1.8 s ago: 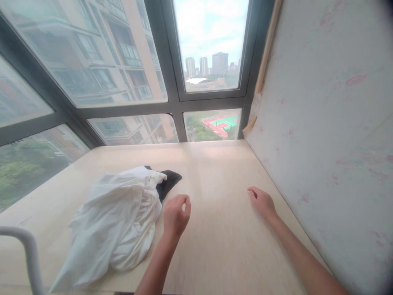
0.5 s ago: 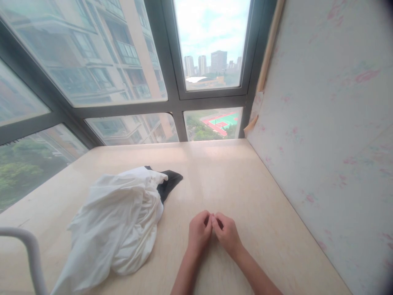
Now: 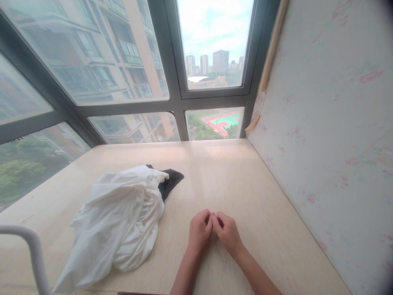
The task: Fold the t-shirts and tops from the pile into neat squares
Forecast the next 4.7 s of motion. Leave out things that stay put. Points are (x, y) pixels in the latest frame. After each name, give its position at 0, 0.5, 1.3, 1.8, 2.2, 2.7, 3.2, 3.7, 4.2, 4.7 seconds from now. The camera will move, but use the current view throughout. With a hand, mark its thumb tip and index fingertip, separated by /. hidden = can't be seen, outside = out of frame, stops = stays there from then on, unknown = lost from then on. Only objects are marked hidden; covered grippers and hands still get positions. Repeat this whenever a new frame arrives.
white t-shirt with small chest logo: (108, 224) (108, 224) (108, 224) (108, 224) (108, 224) (108, 224) (108, 224) (112, 214) (109, 214) (170, 228)
left hand: (212, 216)/(211, 224) (212, 216)/(211, 224) (212, 216)/(211, 224) (212, 216)/(211, 225) (213, 216)/(211, 226) (213, 217)/(213, 224) (158, 205)/(159, 193) (113, 207)/(98, 201) (93, 210)/(94, 208) (215, 218)/(218, 204)

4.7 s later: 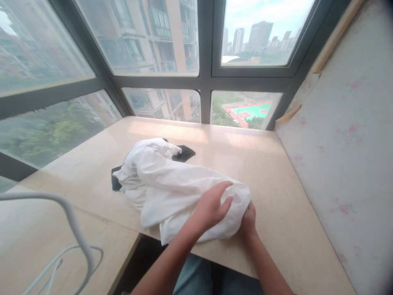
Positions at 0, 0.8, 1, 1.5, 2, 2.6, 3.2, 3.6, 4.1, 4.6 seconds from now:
white t-shirt with small chest logo: (187, 195) (192, 199) (195, 200) (208, 203) (221, 203) (222, 205) (221, 205) (216, 208) stops
left hand: (230, 198)/(235, 185) (192, 209)/(192, 206) (200, 212)/(200, 210) (214, 228)/(222, 213) (203, 220)/(208, 215) (202, 228)/(210, 218) (203, 193)/(211, 190) (225, 231)/(234, 225) (217, 234)/(218, 238) (206, 243)/(213, 250)

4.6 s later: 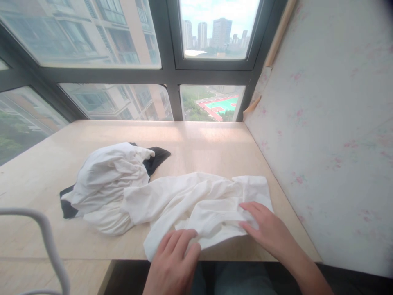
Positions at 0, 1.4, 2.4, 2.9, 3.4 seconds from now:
white t-shirt with small chest logo: (200, 209) (194, 210) (199, 218) (207, 208) (196, 200)
left hand: (189, 251)/(198, 256) (256, 214)/(258, 212) (215, 185)/(219, 183) (194, 168)/(201, 157) (154, 153)/(159, 157)
right hand: (248, 220)/(240, 208) (254, 219)/(249, 208) (248, 223)/(242, 212) (257, 222)/(246, 213) (260, 175)/(250, 167)

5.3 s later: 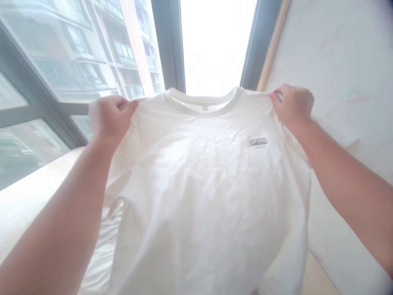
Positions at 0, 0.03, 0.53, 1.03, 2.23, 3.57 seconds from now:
white t-shirt with small chest logo: (209, 197) (208, 199) (208, 203) (210, 207) (213, 207) (216, 222)
left hand: (137, 101)/(128, 111) (145, 112)/(137, 120) (180, 161)/(178, 158) (154, 252)/(146, 245) (181, 244)/(180, 236) outside
right hand: (273, 91)/(280, 93) (263, 102)/(268, 103) (231, 152)/(228, 146) (280, 239)/(281, 231) (276, 243)/(271, 232) (312, 259)/(308, 250)

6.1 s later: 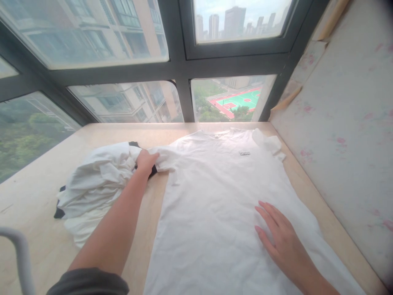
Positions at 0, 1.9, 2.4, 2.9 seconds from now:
white t-shirt with small chest logo: hidden (229, 205) (255, 212) (255, 218)
right hand: (259, 228)/(256, 208) (177, 148)/(178, 147) (205, 129)/(203, 128) (207, 154)/(205, 147)

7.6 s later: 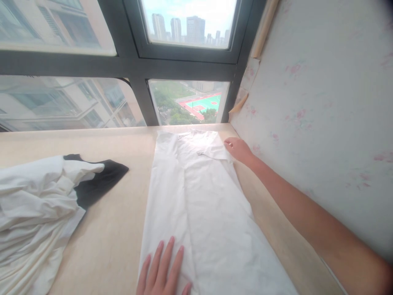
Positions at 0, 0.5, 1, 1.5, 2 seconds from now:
white t-shirt with small chest logo: (203, 205) (202, 205) (201, 204) (202, 193) (207, 189)
right hand: (225, 144)/(223, 145) (232, 161)/(230, 151) (232, 165)/(227, 156) (233, 160)/(232, 160) (236, 160)/(230, 160)

